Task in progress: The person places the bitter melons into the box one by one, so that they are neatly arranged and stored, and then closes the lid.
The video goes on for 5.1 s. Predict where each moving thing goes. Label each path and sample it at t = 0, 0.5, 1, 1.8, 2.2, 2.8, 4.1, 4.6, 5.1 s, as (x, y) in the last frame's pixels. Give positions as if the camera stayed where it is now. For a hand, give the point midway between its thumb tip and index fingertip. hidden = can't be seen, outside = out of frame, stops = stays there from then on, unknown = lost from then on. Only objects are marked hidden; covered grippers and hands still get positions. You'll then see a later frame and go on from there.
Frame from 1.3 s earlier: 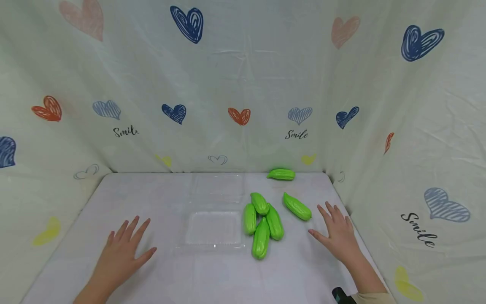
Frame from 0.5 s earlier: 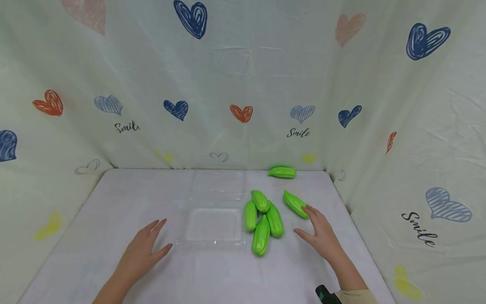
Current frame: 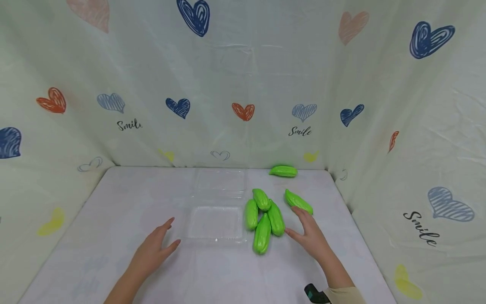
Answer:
green bitter melon: (262, 236) (262, 236) (262, 236) (262, 236) (262, 236) (261, 234) (263, 231) (249, 224) (236, 222)
right hand: (287, 220) (275, 223) (267, 225) (263, 230) (261, 233) (258, 237) (261, 234) (247, 230) (232, 226)

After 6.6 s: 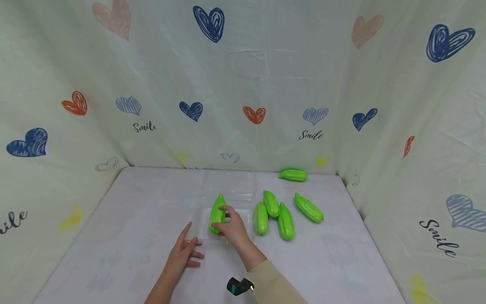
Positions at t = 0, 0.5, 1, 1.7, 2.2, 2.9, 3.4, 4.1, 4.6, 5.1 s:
green bitter melon: (217, 215) (212, 217) (208, 220) stops
right hand: (212, 218) (206, 220) (202, 223) (199, 226) (200, 227) (207, 223) (216, 217) (235, 209) (249, 203) (262, 201)

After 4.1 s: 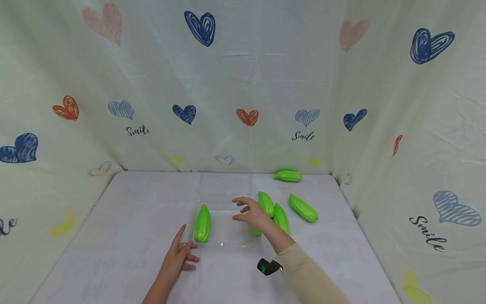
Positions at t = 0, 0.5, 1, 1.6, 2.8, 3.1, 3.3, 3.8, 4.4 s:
right hand: (229, 211) (244, 204) (257, 202) (261, 202) (259, 204) (259, 204) (260, 204) (261, 202) (260, 199)

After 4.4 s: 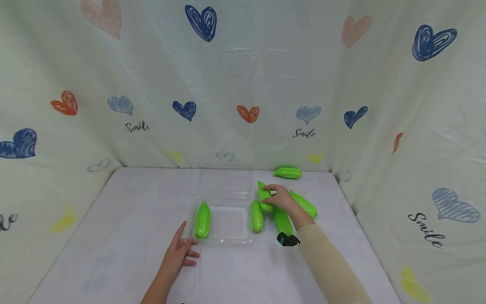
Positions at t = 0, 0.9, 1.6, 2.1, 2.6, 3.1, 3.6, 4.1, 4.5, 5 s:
green bitter melon: (265, 198) (250, 202) (236, 209) (228, 214) (223, 219) (221, 219) (219, 220) stops
right hand: (260, 196) (245, 202) (229, 211) (222, 215) (215, 221) (213, 220) stops

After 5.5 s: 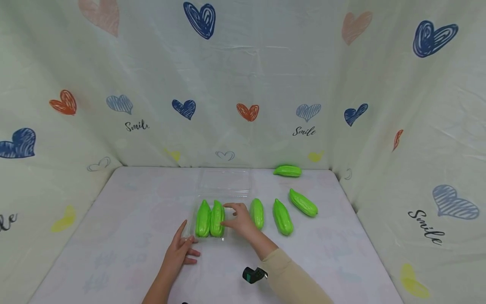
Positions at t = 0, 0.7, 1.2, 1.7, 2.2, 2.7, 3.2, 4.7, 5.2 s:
green bitter melon: (283, 218) (283, 218) (283, 218) (283, 218) (283, 218) (283, 218) (283, 218) (277, 215) (268, 214)
right hand: (219, 216) (236, 210) (254, 207) (268, 209) (278, 211) (283, 214) (282, 217) (276, 215) (267, 213)

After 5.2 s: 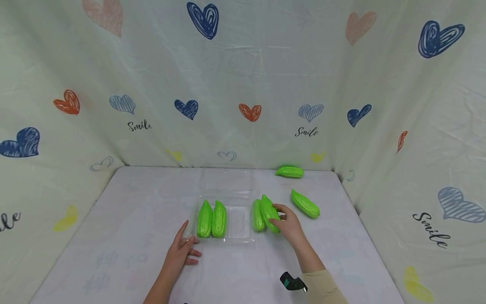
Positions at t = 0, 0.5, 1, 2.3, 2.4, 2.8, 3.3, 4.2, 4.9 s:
green bitter melon: (270, 215) (263, 215) (255, 214) (242, 211) (241, 211) (238, 212) (235, 212) stops
right hand: (269, 214) (262, 214) (253, 214) (236, 212) (235, 212) (233, 212) (230, 211) (230, 214) (230, 217)

